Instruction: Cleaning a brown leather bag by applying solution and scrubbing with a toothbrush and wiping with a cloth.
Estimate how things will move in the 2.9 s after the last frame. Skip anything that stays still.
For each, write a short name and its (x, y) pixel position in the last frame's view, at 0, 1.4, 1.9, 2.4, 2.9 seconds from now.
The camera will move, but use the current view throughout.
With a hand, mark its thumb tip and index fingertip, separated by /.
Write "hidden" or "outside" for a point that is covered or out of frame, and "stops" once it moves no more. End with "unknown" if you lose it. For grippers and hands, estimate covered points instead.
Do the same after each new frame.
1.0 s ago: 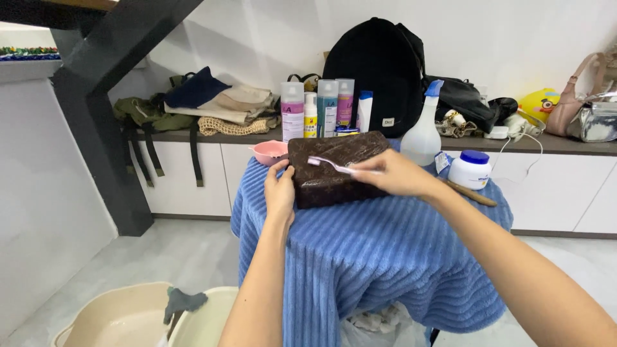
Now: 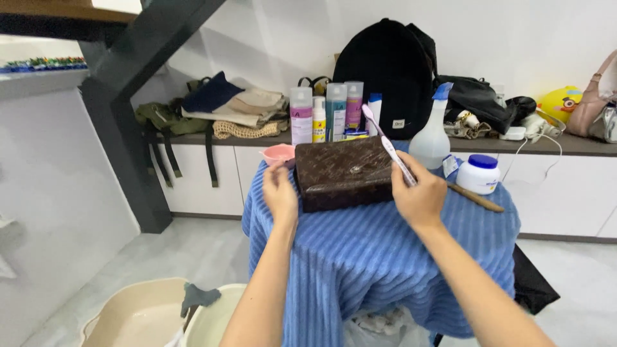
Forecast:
pink and white toothbrush: (389, 146) (295, 158) (312, 164) (293, 152) (302, 158)
left hand: (283, 169)/(283, 163) (295, 164)/(284, 174) (294, 167)/(293, 169) (290, 163)/(288, 161) (291, 161)/(290, 155)
right hand: (394, 165)/(394, 150) (439, 148)/(413, 152) (435, 153)/(416, 150) (432, 153)/(417, 150) (425, 157)/(411, 156)

